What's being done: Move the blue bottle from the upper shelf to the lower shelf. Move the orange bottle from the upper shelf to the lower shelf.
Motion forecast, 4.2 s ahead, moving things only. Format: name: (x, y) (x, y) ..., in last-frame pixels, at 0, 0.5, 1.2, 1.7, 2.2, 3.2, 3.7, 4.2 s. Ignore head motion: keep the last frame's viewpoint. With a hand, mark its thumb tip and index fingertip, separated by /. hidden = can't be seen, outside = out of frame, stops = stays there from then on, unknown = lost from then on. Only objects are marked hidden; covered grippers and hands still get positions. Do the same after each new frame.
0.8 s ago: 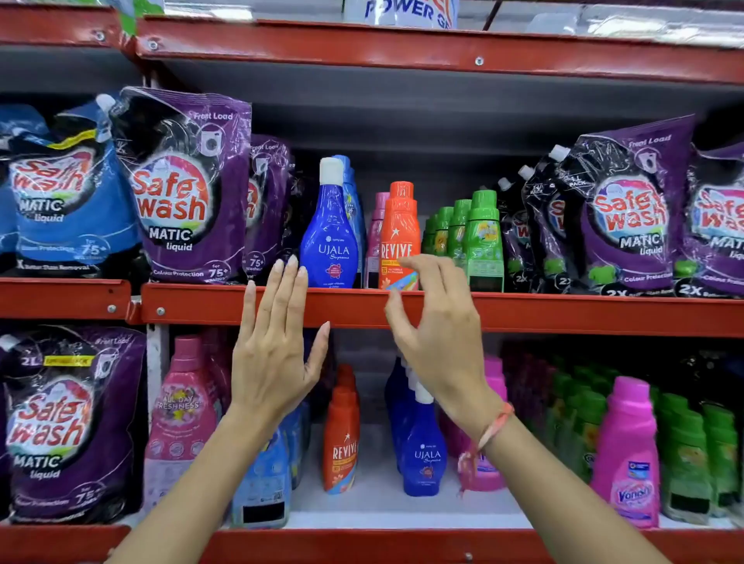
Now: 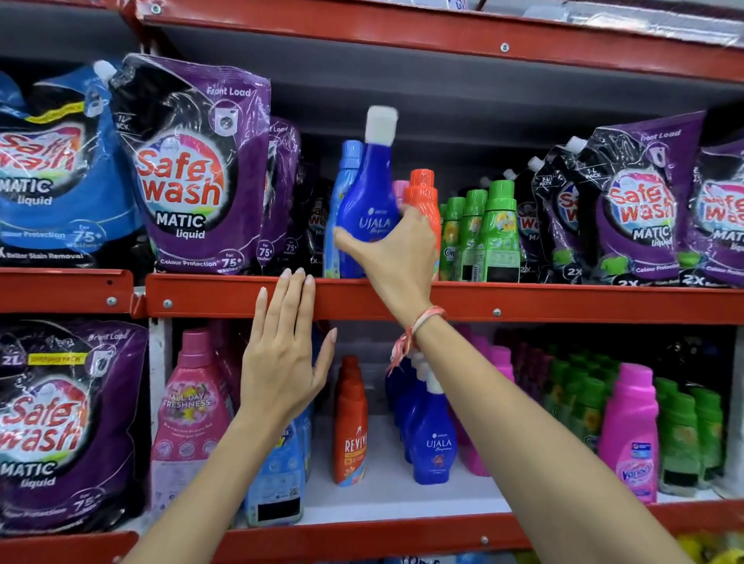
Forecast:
dark blue Ujala bottle with white cap: (371, 200) (463, 304) (456, 453) (455, 453) (460, 458) stops
orange Revive bottle: (423, 219) (423, 219) (423, 219) (423, 219) (423, 219) (473, 203) (413, 397) (376, 456)
left hand: (329, 323)/(302, 275) (354, 421)/(333, 370) (368, 503)/(341, 465) (373, 509)/(332, 478) (380, 523)/(326, 513) stops
right hand: (333, 226)/(386, 217) (420, 340)/(474, 306) (434, 488)/(469, 448) (435, 489)/(469, 447) (470, 292)/(483, 271) (455, 235)/(472, 231) (401, 430)/(423, 407) (362, 481)/(389, 461)

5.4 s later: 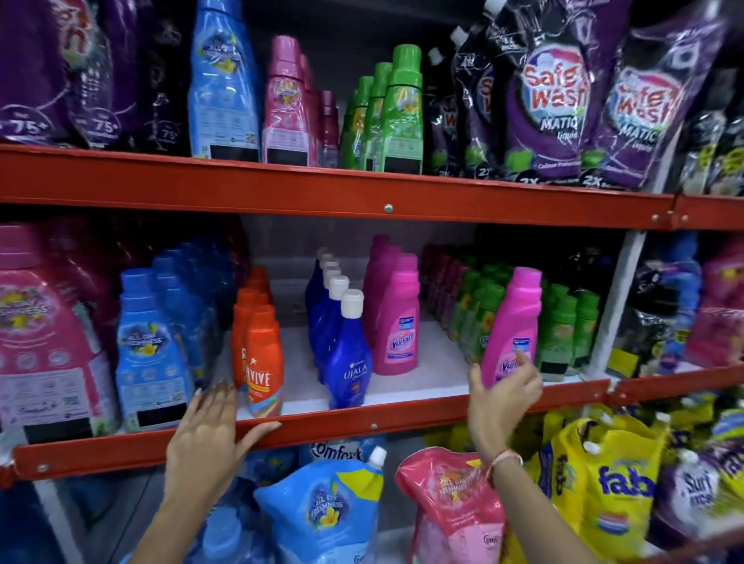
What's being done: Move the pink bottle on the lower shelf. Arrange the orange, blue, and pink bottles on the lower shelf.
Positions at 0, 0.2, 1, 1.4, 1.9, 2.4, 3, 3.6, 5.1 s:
orange Revive bottle: (263, 363) (263, 363) (263, 363) (263, 363) (263, 363) (251, 365) stops
pink Vanish bottle: (513, 330) (515, 331) (422, 329) (410, 333) (411, 333) (411, 333) (411, 333) (411, 333) (416, 337)
left hand: (275, 427)/(224, 408) (275, 426)/(223, 406) (273, 426)/(221, 415) (275, 424)/(226, 417) (225, 354)/(256, 363) (202, 362)/(247, 368) (227, 385)/(246, 375) (319, 344)/(346, 371) (404, 341)/(418, 370)
right hand: (473, 369)/(513, 357) (485, 361)/(537, 358) (399, 352)/(443, 341) (387, 362)/(429, 349) (296, 362)/(300, 353) (261, 357)/(257, 393) (357, 368)/(348, 361) (369, 368)/(357, 377) (439, 367)/(424, 360)

